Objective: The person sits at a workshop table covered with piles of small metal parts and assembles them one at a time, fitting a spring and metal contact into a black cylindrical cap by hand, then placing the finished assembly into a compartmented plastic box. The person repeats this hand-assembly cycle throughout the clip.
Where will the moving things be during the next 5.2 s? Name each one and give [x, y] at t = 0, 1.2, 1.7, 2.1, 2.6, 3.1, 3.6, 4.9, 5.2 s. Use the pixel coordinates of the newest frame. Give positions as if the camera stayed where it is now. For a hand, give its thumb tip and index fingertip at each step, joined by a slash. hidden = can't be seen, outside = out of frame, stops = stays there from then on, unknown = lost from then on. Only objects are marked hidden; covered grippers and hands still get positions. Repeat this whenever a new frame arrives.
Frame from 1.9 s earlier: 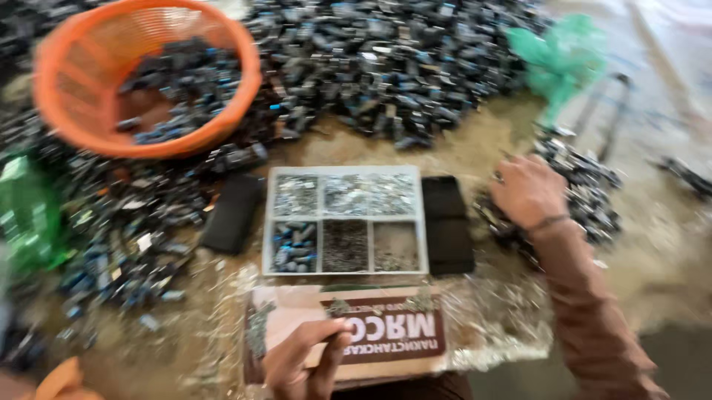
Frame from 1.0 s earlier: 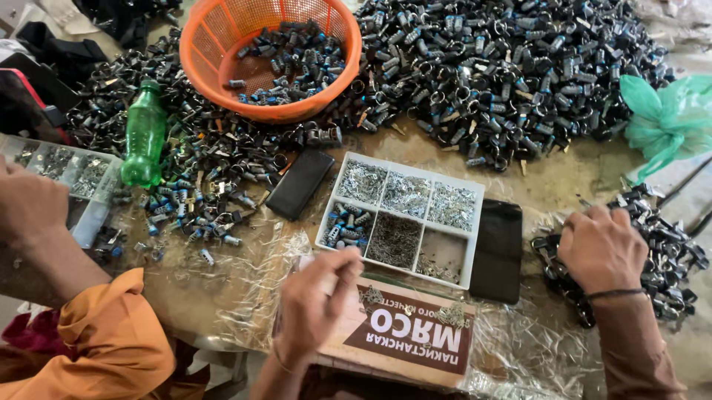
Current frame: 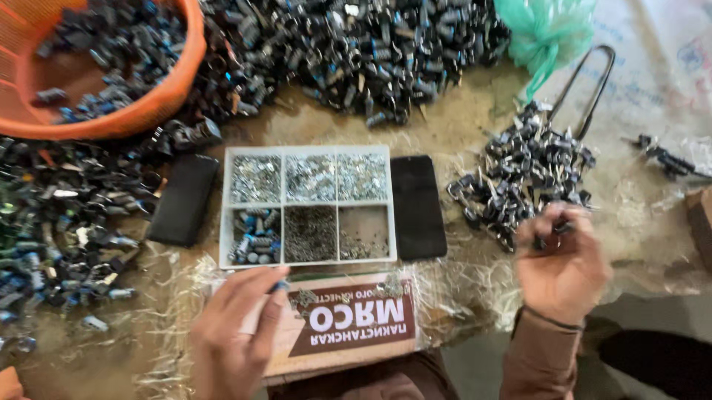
grey lock cylinder with blue end: [277, 287] [368, 300] [328, 272] [314, 261] [295, 245] [292, 248] stops
black-headed keys on a ring: [552, 233] [470, 278] stops
left hand: [279, 291]/[277, 266] [363, 314]/[360, 280] [326, 286]/[316, 250] [303, 256]/[286, 223] [305, 260]/[284, 230] [301, 263]/[279, 234] [301, 263]/[279, 237] stops
right hand: [568, 230]/[562, 222] [380, 316]/[380, 298] [344, 285]/[341, 266] [318, 223]/[315, 213] [323, 239]/[325, 242] [321, 239]/[323, 244] [321, 241]/[319, 245] [322, 246]/[321, 249] [326, 241]/[326, 239]

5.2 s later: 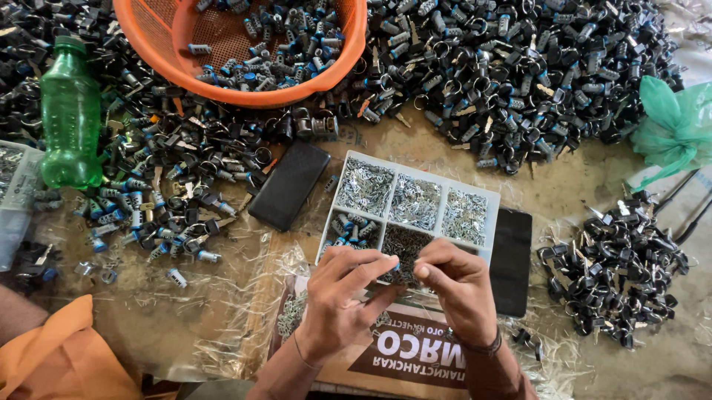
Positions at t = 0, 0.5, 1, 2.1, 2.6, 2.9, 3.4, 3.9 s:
right hand: [417, 268]/[417, 267] [414, 277]/[415, 266] [414, 271]/[419, 252] [411, 258]/[414, 254] [415, 254]/[417, 243] [409, 267]/[409, 266] [409, 264]/[406, 265] [398, 277]/[401, 265]

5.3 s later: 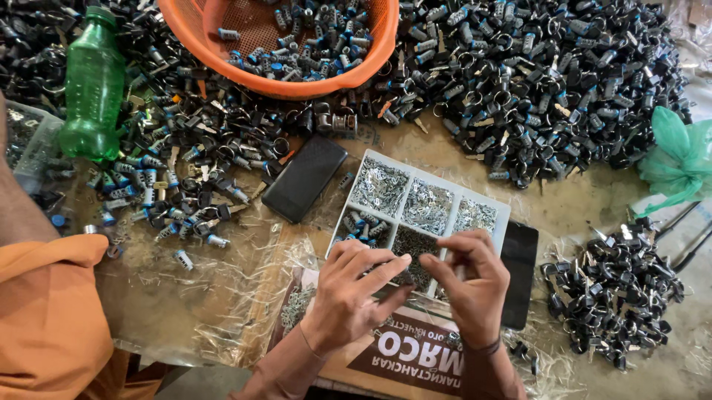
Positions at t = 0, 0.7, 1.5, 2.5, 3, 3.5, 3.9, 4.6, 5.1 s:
grey lock cylinder with blue end: [406, 273] [404, 269] [402, 272] [377, 324] outside outside outside outside outside
left hand: [406, 288]/[406, 258] [403, 284]/[401, 254] [399, 289]/[402, 255] [380, 343]/[375, 300] outside/[384, 385] outside outside outside outside
right hand: [424, 259]/[436, 243] [422, 252]/[426, 248] [408, 277]/[414, 270] [435, 362]/[456, 333] outside/[432, 382] outside outside [433, 397]/[465, 375] outside

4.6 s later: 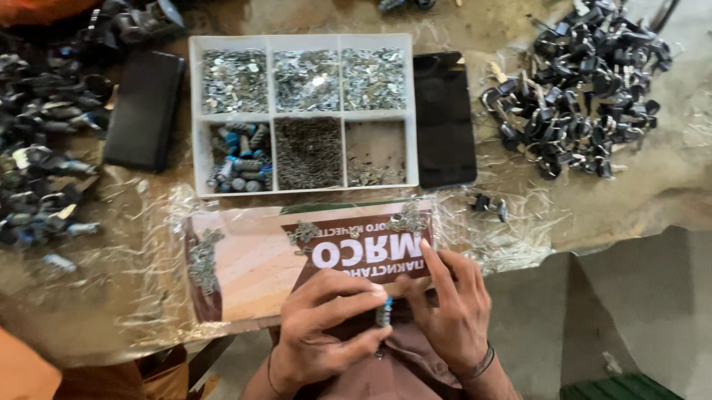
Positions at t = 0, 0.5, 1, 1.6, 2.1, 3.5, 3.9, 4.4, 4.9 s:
grey lock cylinder with blue end: [384, 312] [394, 309] [398, 312] [398, 310] [396, 322] [363, 318] [372, 317] [365, 316] [376, 315]
left hand: [383, 328]/[378, 294] [391, 324]/[391, 291] [392, 329]/[395, 293] [389, 320]/[399, 295] [382, 335]/[387, 311] [366, 331]/[352, 302] [370, 330]/[366, 303] [369, 331]/[357, 299] [377, 330]/[370, 298]
right hand: [405, 279]/[428, 245] [413, 308]/[410, 302] [407, 309]/[415, 303] [411, 307]/[415, 300] [423, 329]/[415, 303] [380, 319]/[385, 315] [388, 319]/[393, 313] [409, 271]/[430, 238] [416, 306]/[417, 299]

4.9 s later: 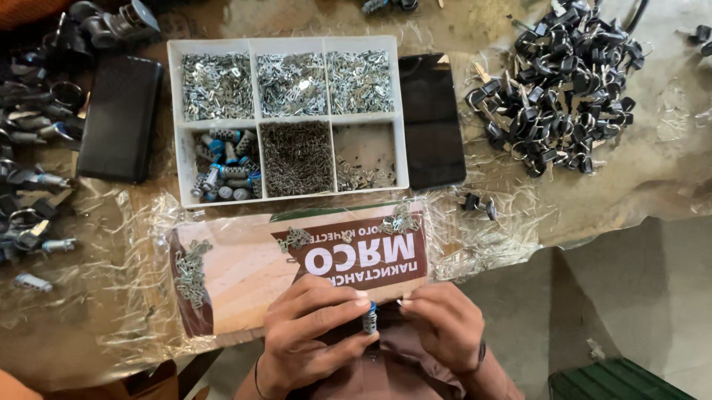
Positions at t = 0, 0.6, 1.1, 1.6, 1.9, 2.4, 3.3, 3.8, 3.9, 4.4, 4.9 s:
grey lock cylinder with blue end: [369, 318] [382, 327] [380, 321] [273, 325] [338, 320] [357, 323] [377, 327] [373, 321] stops
left hand: [371, 332]/[363, 301] [378, 343]/[375, 310] [373, 337]/[369, 308] [286, 336]/[257, 308] [346, 333]/[328, 303] [360, 335]/[347, 303] [377, 342]/[369, 309] [376, 338]/[365, 302] stops
right hand: [408, 306]/[409, 299] [395, 333]/[403, 325] [398, 314]/[398, 300] [317, 316]/[318, 276] [375, 326]/[379, 311] [373, 329]/[378, 318] [388, 307]/[391, 293] [399, 281]/[414, 252] [395, 294]/[411, 267] [403, 317]/[416, 311] [389, 326]/[391, 319]

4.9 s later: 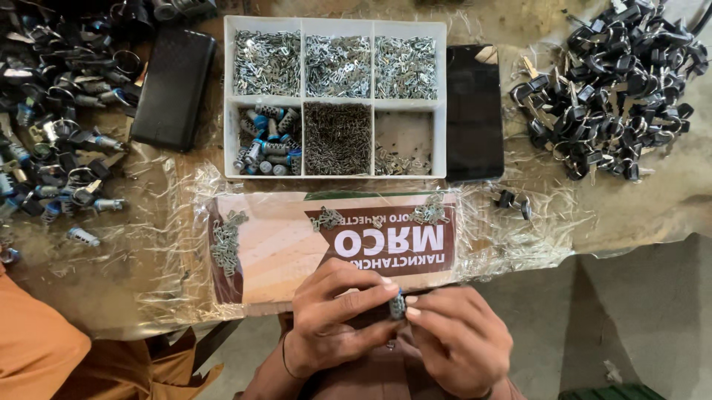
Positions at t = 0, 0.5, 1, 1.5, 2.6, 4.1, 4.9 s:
grey lock cylinder with blue end: [397, 304] [413, 307] [394, 271] [396, 276] [403, 163] hidden hidden
black-headed keys on a ring: [513, 202] [513, 202] [512, 198] [451, 282] [434, 183] hidden hidden
black-headed keys on a ring: hidden hidden hidden hidden hidden [562, 191] [517, 194]
left hand: [397, 320]/[391, 285] [413, 327]/[417, 291] [384, 281]/[388, 264] [391, 286]/[395, 263] [345, 282]/[337, 267] [274, 158]/[276, 137] [257, 118]/[248, 105]
right hand: [412, 315]/[416, 307] [416, 310]/[423, 291] [510, 208]/[532, 189] [448, 288]/[455, 271] [435, 165]/[431, 170] [592, 148]/[578, 150] [512, 198]/[544, 186]

